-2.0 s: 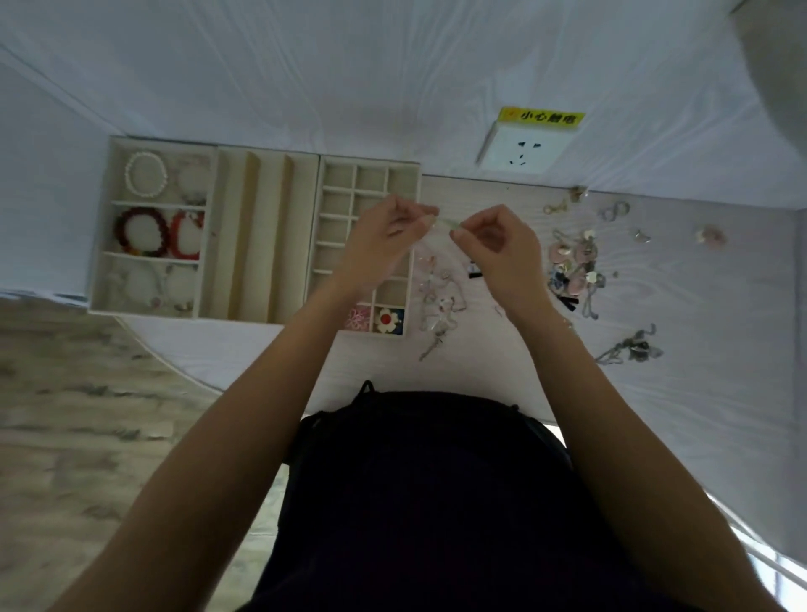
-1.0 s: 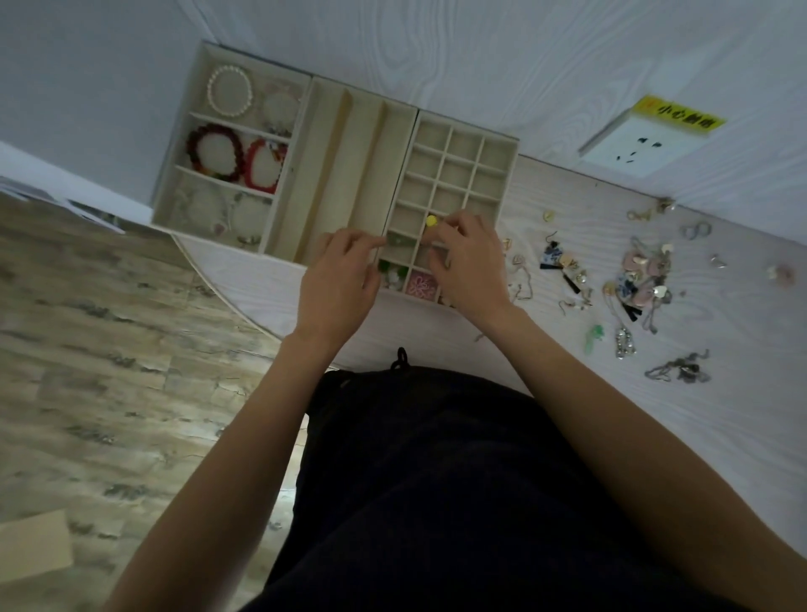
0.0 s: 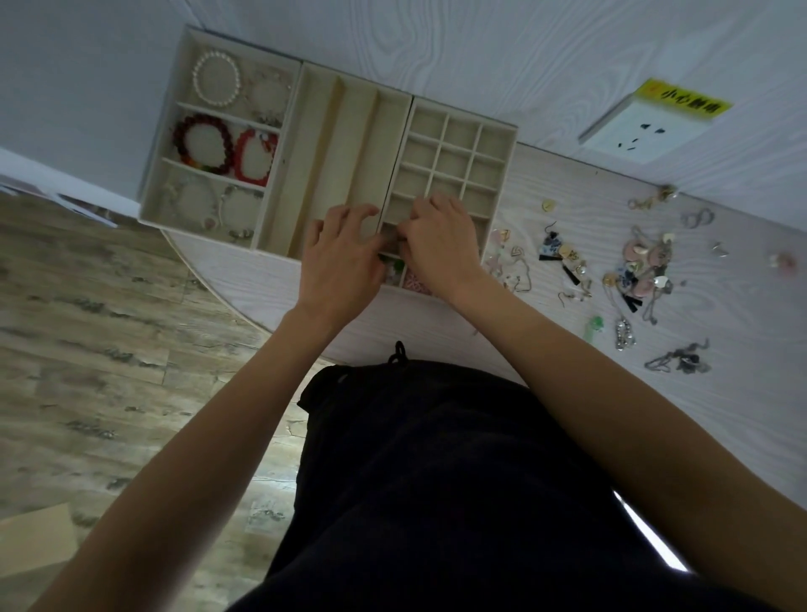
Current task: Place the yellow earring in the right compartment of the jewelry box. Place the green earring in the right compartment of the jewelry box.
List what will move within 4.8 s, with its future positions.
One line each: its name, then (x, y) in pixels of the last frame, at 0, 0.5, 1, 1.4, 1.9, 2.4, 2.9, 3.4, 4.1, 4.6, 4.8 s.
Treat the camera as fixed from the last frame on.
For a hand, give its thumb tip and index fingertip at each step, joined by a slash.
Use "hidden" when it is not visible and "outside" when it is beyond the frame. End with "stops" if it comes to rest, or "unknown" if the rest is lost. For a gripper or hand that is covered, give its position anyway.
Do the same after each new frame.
green earring: (593, 328) (593, 328) (593, 328) (593, 328) (598, 334) (592, 337) (401, 269) (400, 246) (391, 245) stops
left hand: (371, 257)/(381, 247) (376, 259)/(383, 255) (384, 259)/(395, 244) (380, 260)/(398, 246) (573, 327)/(597, 314) (580, 333)/(580, 322) (386, 263)/(382, 264) (382, 241)/(373, 229) (371, 263)/(384, 253) (379, 262)/(382, 249) (380, 260)/(382, 252)
right hand: (405, 232)/(406, 235) (409, 231)/(406, 229) (423, 253)/(418, 241) (450, 254)/(434, 243) (572, 335)/(596, 336) (598, 339)/(597, 335) (414, 253)/(414, 250) (407, 223)/(403, 223) (407, 238)/(403, 234) (416, 246)/(414, 244) (410, 239)/(413, 241)

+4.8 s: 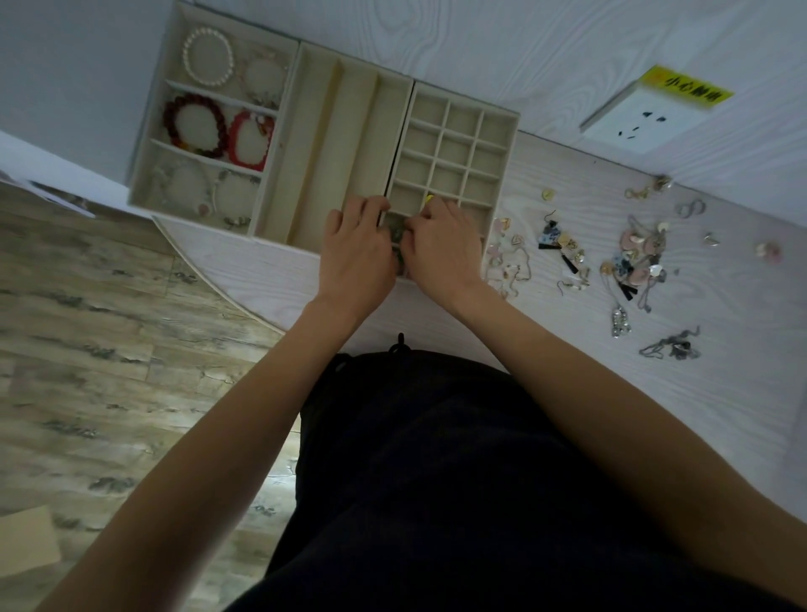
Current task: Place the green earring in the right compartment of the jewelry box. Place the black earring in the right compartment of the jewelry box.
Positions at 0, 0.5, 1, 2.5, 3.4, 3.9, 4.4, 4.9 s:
left hand: (381, 248)/(383, 240) (372, 243)/(368, 220) (377, 239)/(382, 197) (381, 239)/(388, 199) (505, 252)/(517, 239) (543, 238)/(546, 226) stops
right hand: (411, 226)/(414, 229) (406, 225)/(391, 216) (405, 229)/(395, 219) (415, 245)/(408, 230) (568, 291)/(557, 275) (594, 268)/(584, 248) (551, 267)/(561, 262) (548, 257)/(557, 246)

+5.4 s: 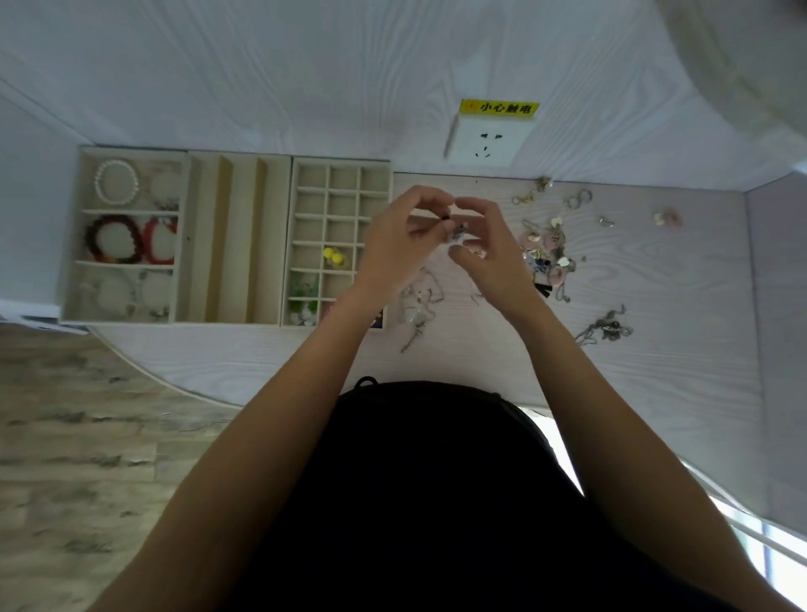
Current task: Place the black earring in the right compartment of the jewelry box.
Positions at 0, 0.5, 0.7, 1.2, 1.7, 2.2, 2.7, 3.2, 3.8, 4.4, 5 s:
black ribbon earring with blue charm: (455, 230) (359, 275) (369, 278) (374, 282) stops
left hand: (450, 225)/(450, 203) (340, 275)/(341, 257) (353, 291)/(357, 269) (329, 288)/(335, 272) (352, 294)/(350, 277) (348, 297)/(355, 291) (341, 302)/(347, 296) (345, 305)/(354, 290) (352, 305)/(362, 284) (351, 305)/(362, 283) (388, 322)/(393, 286)
right hand: (448, 245)/(453, 208) (366, 266)/(361, 260) (382, 279)/(375, 274) (387, 268)/(379, 258) (387, 282)/(386, 278) (392, 288)/(379, 287) (395, 292)/(385, 284) (397, 297)/(381, 286) (389, 295)/(379, 281) (382, 297)/(374, 289) (560, 271)/(556, 264)

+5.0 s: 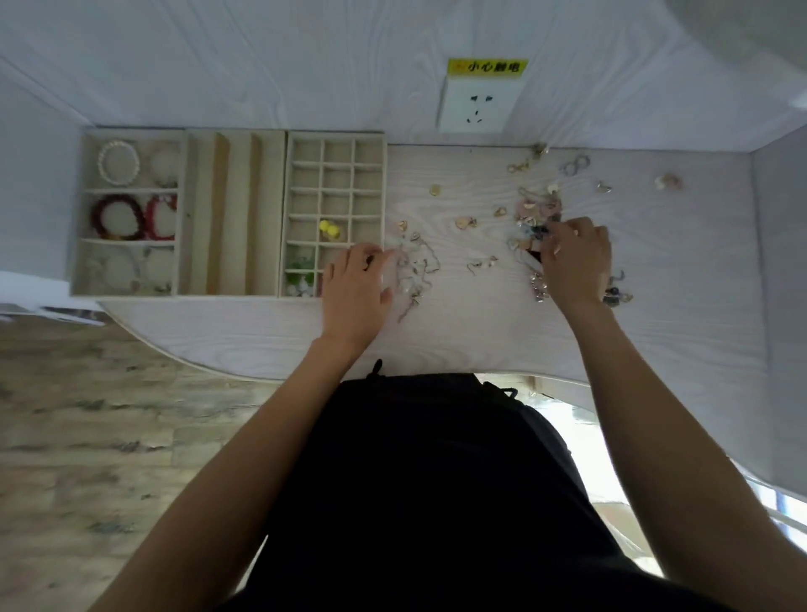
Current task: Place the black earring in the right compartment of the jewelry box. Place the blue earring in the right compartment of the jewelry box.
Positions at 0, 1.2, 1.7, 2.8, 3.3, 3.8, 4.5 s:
blue earring with black ribbon: (538, 235) (365, 241) (360, 239) (361, 240) (361, 245) (358, 257) (360, 261)
left hand: (384, 292)/(387, 257) (330, 284)/(320, 260) (339, 291)/(330, 269) (344, 288)/(334, 265) (345, 288)/(336, 264) (331, 280)/(338, 261) (335, 271)/(347, 257)
right hand: (555, 238)/(552, 232) (370, 239)/(371, 239) (369, 232)/(366, 231) (370, 233)/(361, 231) (368, 236)/(359, 235) (391, 240)/(379, 235) (387, 262)/(371, 252)

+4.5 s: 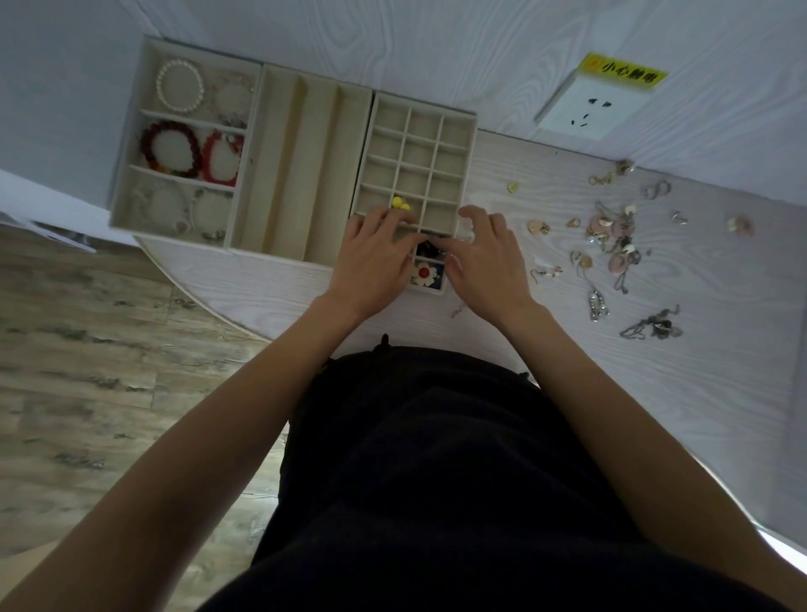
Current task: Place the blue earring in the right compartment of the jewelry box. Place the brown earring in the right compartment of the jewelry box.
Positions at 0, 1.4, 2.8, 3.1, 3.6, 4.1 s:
brownish pink earring with white flower: (619, 260) (624, 262) (400, 222) (401, 239) stops
left hand: (406, 253)/(416, 240) (448, 280)/(453, 240) (388, 219)/(388, 212) (383, 242)/(384, 222) (389, 252)/(389, 245) (394, 254)/(396, 244)
right hand: (459, 254)/(442, 240) (627, 265)/(630, 261) (404, 221)/(408, 219) (401, 253)/(402, 243) (412, 242)/(412, 239) (406, 229)/(404, 232)

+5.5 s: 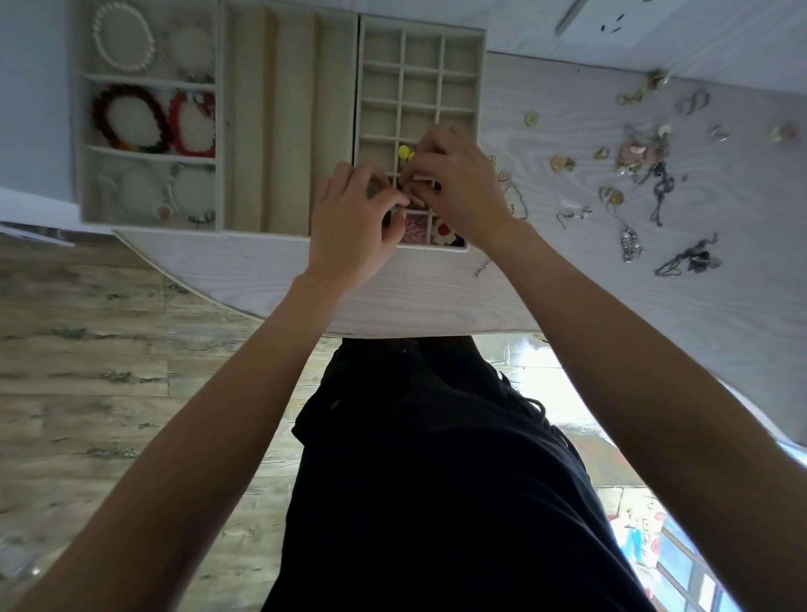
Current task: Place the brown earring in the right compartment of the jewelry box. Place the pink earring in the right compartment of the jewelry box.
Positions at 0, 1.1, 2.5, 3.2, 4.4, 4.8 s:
brownish pink earring with white flower: (414, 197) (407, 195) (437, 195) (437, 195) hidden hidden
pink earring with white flower: (634, 154) (634, 154) (647, 148) (654, 139) (414, 197) (413, 194)
left hand: (397, 210)/(394, 200) (385, 203)/(383, 191) (642, 151)/(625, 126) (657, 139)/(649, 135) (389, 202)/(400, 185) (391, 214)/(403, 195)
right hand: (409, 183)/(411, 183) (416, 195)/(430, 201) (660, 163)/(652, 138) (650, 145)/(641, 136) (440, 188)/(429, 183) (425, 195)/(428, 191)

